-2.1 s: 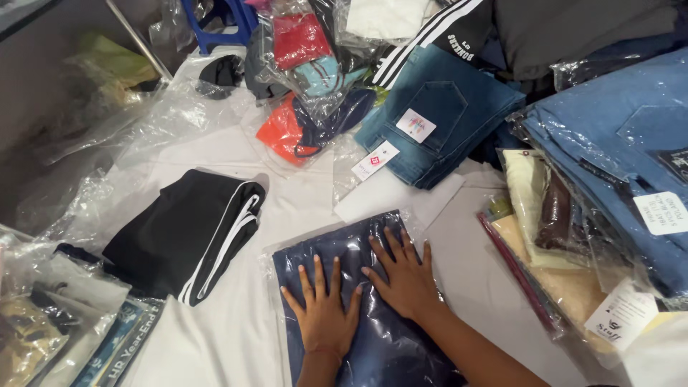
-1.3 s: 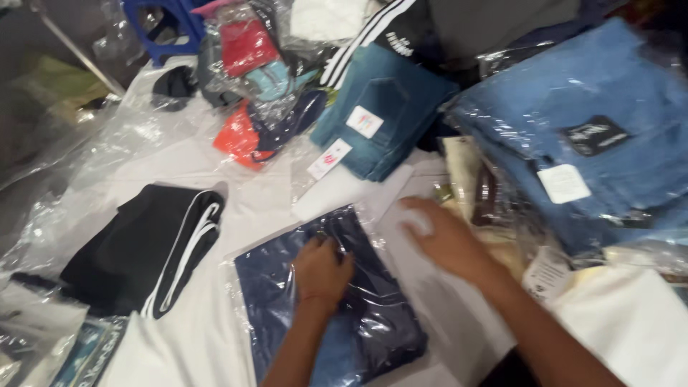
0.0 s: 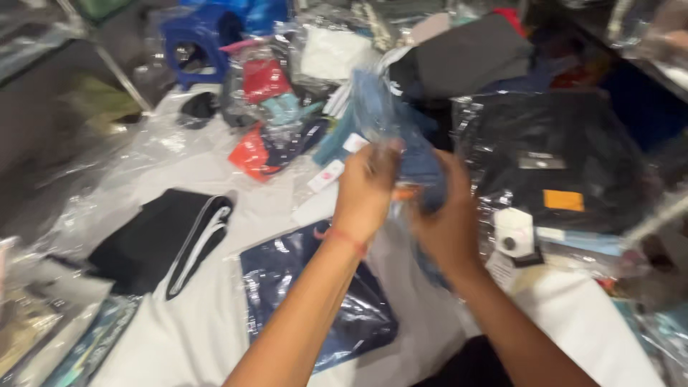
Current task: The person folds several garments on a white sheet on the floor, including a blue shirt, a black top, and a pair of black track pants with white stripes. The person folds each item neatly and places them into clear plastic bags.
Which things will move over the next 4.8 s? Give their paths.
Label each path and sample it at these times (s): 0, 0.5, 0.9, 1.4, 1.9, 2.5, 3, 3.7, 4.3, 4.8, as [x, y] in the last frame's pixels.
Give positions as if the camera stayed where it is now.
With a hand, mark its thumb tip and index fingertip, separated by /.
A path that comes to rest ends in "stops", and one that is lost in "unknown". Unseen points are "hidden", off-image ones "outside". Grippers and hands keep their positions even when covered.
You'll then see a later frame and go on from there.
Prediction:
medium blue jeans in clear bag: [403, 161] [282, 194] [300, 278] [305, 279] [307, 276] [286, 218] [313, 281] [245, 280] stops
black jeans in clear bag: [543, 167] [543, 167] [543, 167] [543, 167] [543, 167] [543, 167] [543, 167] [542, 163] [503, 164] [327, 268]
left hand: [394, 152]/[395, 166] [185, 180]/[190, 170] [273, 378]/[283, 326] [261, 369]/[262, 372] [284, 372]/[300, 347] [181, 161]/[192, 159] [236, 228]/[241, 233] [462, 223]/[440, 213] [441, 161]/[440, 166] [245, 336]/[242, 338]
right hand: [408, 188]/[433, 151] [345, 158]/[344, 140] [387, 314]/[363, 275] [395, 294]/[390, 290] [381, 285]/[398, 295] [381, 253]/[379, 221] [360, 274]/[361, 269] [550, 211]/[539, 183] [515, 239]/[519, 179] [373, 349]/[336, 305]

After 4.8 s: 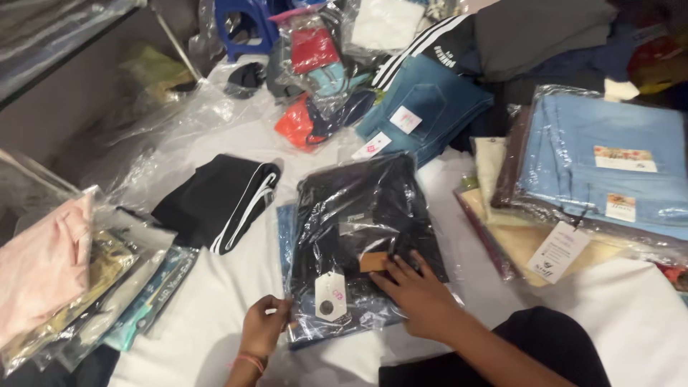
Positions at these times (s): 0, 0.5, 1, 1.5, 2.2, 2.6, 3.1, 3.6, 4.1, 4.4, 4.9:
black jeans in clear bag: [363, 239] [362, 236] [363, 230] [365, 237] [362, 237] [365, 237] [369, 235] [386, 204] [350, 242] [354, 249] [352, 250]
left hand: [286, 295]/[284, 297] [303, 321]/[314, 306] [312, 319]/[311, 312] [334, 310]/[328, 310] [301, 345]/[326, 319] [305, 324]/[316, 310] [308, 297]/[308, 277] [318, 223]/[323, 202] [246, 169]/[258, 177] [269, 205]/[275, 205] [286, 250]/[290, 273]
right hand: [409, 318]/[374, 273] [443, 305]/[441, 290] [425, 267]/[442, 275] [356, 359]/[345, 333] [421, 306]/[414, 274] [478, 307]/[441, 275] [451, 248]/[464, 270] [483, 211]/[478, 216] [407, 225]/[407, 213] [393, 218]/[397, 214] [399, 225]/[412, 231]

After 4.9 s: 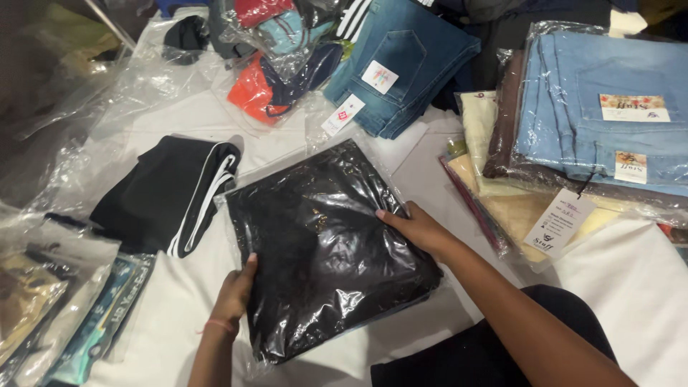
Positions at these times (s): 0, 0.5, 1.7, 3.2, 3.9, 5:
black jeans in clear bag: [328, 249] [328, 250] [329, 345] stops
light blue jeans in clear bag: [607, 108] [607, 108] [576, 55] [318, 226] [313, 232] [317, 221]
left hand: [252, 251]/[262, 273] [256, 253]/[250, 270] outside [311, 315]/[316, 307] [297, 313]/[301, 305] [289, 313]/[304, 290]
right hand: [380, 212]/[396, 213] [381, 214]/[398, 215] outside [351, 316]/[344, 258] [359, 267]/[341, 234] [396, 222]/[405, 240]

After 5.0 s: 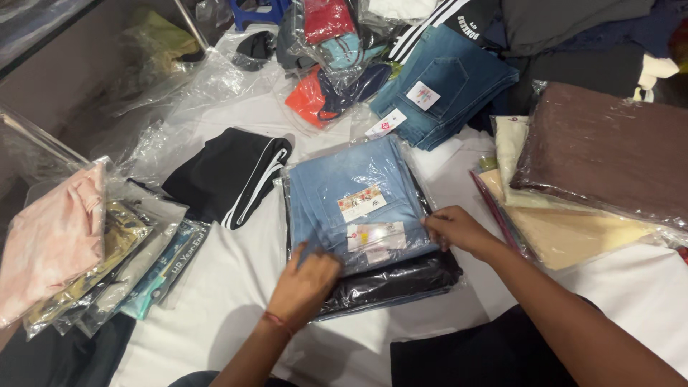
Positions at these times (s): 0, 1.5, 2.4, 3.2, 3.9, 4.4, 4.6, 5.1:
light blue jeans in clear bag: [357, 206] [362, 236] [376, 289] [376, 289] [376, 289] [376, 289] [376, 289] [382, 260]
brown trousers in clear bag: [607, 156] [617, 154] [332, 179] [365, 214] [365, 216] [363, 212] [379, 165] [308, 166]
left hand: [328, 274]/[342, 258] [306, 180]/[299, 173] [322, 169]/[347, 164] [304, 298]/[321, 270] [305, 278]/[336, 253] [286, 275]/[320, 240] [292, 171]/[284, 157] [187, 112]/[224, 107]
right hand: [423, 219]/[430, 236] [557, 207]/[568, 169] [450, 155]/[425, 153] [448, 260]/[427, 231] [441, 219]/[440, 233] [446, 211]/[444, 216] [473, 159]/[464, 166] [384, 181]/[383, 181]

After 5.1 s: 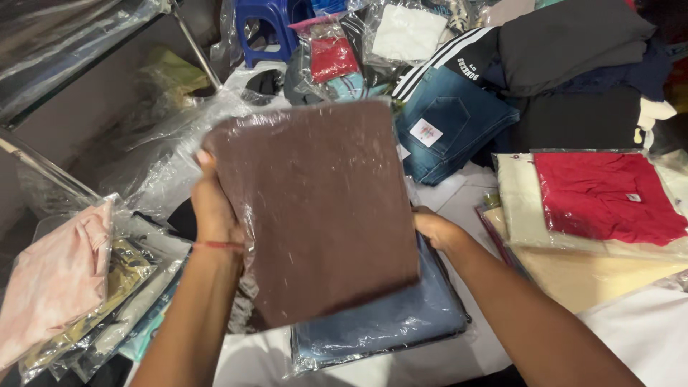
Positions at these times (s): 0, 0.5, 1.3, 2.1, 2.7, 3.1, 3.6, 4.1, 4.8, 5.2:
light blue jeans in clear bag: [392, 306] [480, 162] [361, 276] [357, 272] [357, 272] [357, 272] [363, 269] [368, 272] [297, 177] [168, 124]
brown trousers in clear bag: [317, 210] [369, 272] hidden [409, 215] [409, 215] [409, 215] [411, 339] [420, 226] [284, 180] [219, 158]
left hand: [199, 155]/[235, 150] [277, 219]/[277, 234] [284, 258]/[286, 264] [352, 264]/[328, 238] [356, 267]/[331, 241] [354, 266]/[330, 239] [318, 269]/[262, 262] [300, 270]/[315, 281] [233, 193]/[244, 181] [116, 154]/[130, 155]
right hand: [391, 218]/[390, 218] [519, 130]/[528, 110] [385, 211]/[388, 205] [354, 257]/[363, 222] unknown

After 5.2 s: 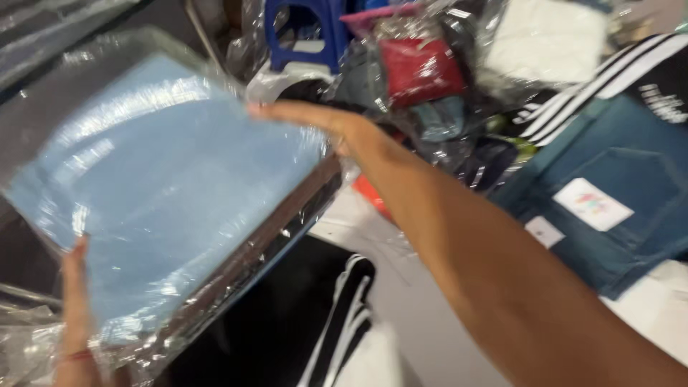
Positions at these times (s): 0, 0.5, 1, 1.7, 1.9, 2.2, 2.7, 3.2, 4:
light blue jeans in clear bag: [167, 193] [193, 240] [197, 207] stops
brown trousers in clear bag: [258, 253] [264, 282] [250, 275] [250, 275] [250, 275] [250, 275] hidden hidden hidden
black garment with white stripes and lettering: [618, 86] [618, 86] [618, 86] [618, 86] [618, 86] [618, 86] [618, 86] [590, 112] [590, 159]
left hand: [72, 241]/[101, 225] [148, 294]/[142, 307] [206, 270]/[173, 259] outside outside outside [581, 130]/[575, 129] [525, 137]/[497, 137] [537, 137]/[520, 140]
right hand: [263, 122]/[251, 96] [264, 183]/[278, 193] [403, 238]/[394, 239] outside outside outside [637, 144]/[604, 161] [641, 145]/[616, 153] outside/[614, 137]

